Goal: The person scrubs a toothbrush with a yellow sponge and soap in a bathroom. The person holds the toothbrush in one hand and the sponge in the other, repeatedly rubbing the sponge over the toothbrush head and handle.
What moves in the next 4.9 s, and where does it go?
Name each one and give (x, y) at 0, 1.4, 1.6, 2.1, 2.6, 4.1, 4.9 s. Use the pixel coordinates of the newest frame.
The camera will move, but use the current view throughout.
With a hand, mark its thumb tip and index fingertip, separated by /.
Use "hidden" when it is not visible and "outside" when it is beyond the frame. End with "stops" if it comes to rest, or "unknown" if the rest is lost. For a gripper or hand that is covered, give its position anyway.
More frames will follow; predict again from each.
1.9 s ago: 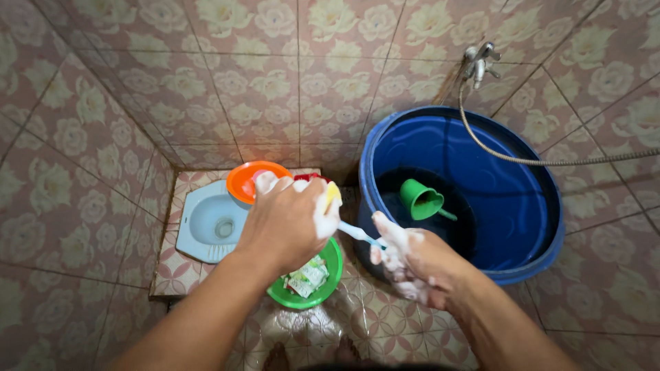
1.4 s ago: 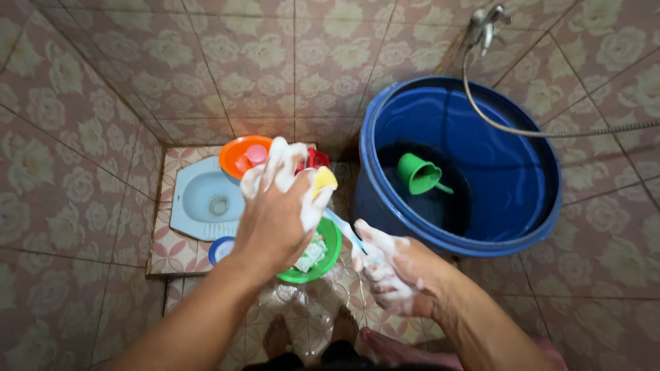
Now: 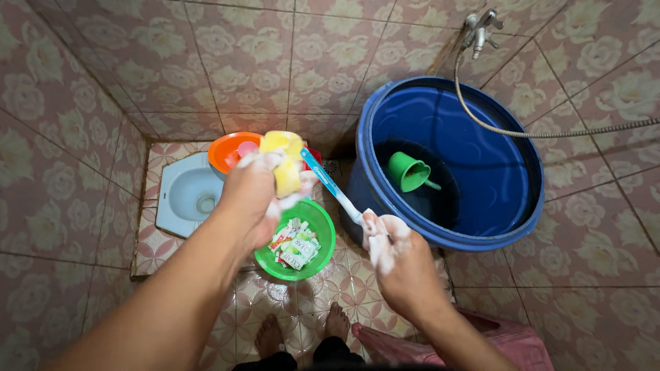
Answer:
blue and white toothbrush: (335, 190) (403, 164) (380, 189) (324, 201) (330, 178) (386, 161) (365, 185)
yellow sponge: (282, 162) (354, 191) (327, 193) (278, 123) (330, 175) (366, 171) (359, 172)
left hand: (279, 155)/(286, 150) (370, 202)/(365, 187) (331, 208)/(342, 203) (281, 123)/(276, 119) (337, 196)/(320, 177) (383, 187)/(388, 180) (360, 195)/(357, 163)
right hand: (369, 220)/(373, 251) (384, 173)/(363, 186) (396, 159)/(388, 173) (348, 206)/(345, 229) (351, 200)/(349, 213) (385, 161)/(392, 153) (384, 154)/(387, 190)

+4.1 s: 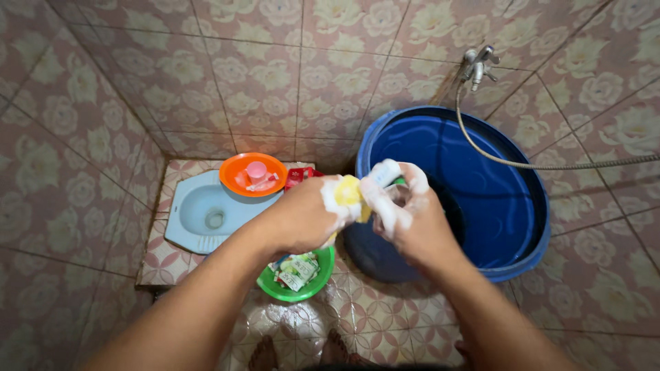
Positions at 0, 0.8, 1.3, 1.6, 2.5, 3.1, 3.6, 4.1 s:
blue and white toothbrush: (369, 187) (350, 208) (328, 215) (330, 209) (327, 172) (347, 202) (351, 221) (360, 226)
yellow sponge: (349, 196) (342, 196) (369, 210) (363, 202) (346, 205) (296, 181) (358, 221) (357, 220)
left hand: (363, 211)/(370, 205) (342, 218)/(341, 188) (371, 227)/(356, 214) (363, 219)/(356, 197) (335, 191)/(354, 194) (311, 182)/(311, 183) (354, 233)/(357, 211) (355, 245)/(357, 222)
right hand: (367, 187)/(376, 179) (369, 180)/(372, 215) (378, 196)/(378, 234) (383, 194)/(387, 236) (358, 217)/(344, 221) (366, 219)/(373, 210) (365, 220)/(357, 207) (381, 190)/(382, 201)

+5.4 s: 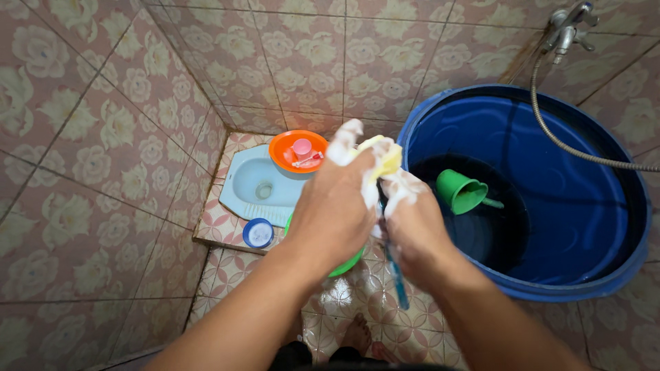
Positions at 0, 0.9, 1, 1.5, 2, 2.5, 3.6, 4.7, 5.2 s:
blue and white toothbrush: (390, 256) (400, 188) (407, 189) (355, 198) (337, 195) (353, 156) (349, 108) (326, 142) (321, 165)
yellow sponge: (381, 159) (394, 185) (390, 191) (383, 194) (370, 194) (276, 121) (300, 125) (360, 135) (355, 145)
left hand: (373, 183)/(386, 143) (392, 213)/(394, 175) (381, 219)/(381, 185) (348, 212)/(367, 191) (347, 212)/(355, 186) (284, 135)/(289, 124) (289, 117)/(311, 120) (346, 155)/(344, 144) (341, 162)/(349, 133)
right hand: (384, 171)/(369, 176) (405, 155)/(400, 157) (429, 152)/(419, 156) (401, 189)/(395, 208) (367, 212)/(365, 227) (396, 178)/(414, 213) (345, 159)/(340, 167) (355, 163)/(358, 162) (359, 180)/(367, 185)

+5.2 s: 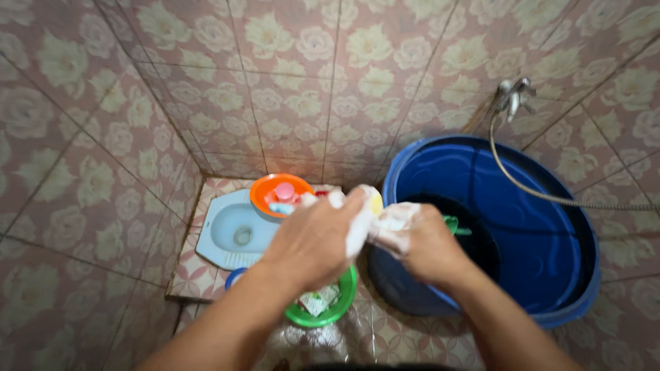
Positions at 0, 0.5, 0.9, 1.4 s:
blue and white toothbrush: (332, 221) (342, 220) (372, 236) (375, 287)
yellow sponge: (371, 205) (337, 206) (350, 236) (351, 257)
left hand: (360, 221)/(363, 194) (332, 214)/(330, 210) (350, 262)/(330, 217) (372, 273)/(363, 258)
right hand: (370, 233)/(377, 236) (368, 237)/(363, 230) (369, 230)/(362, 237) (367, 307)/(355, 300)

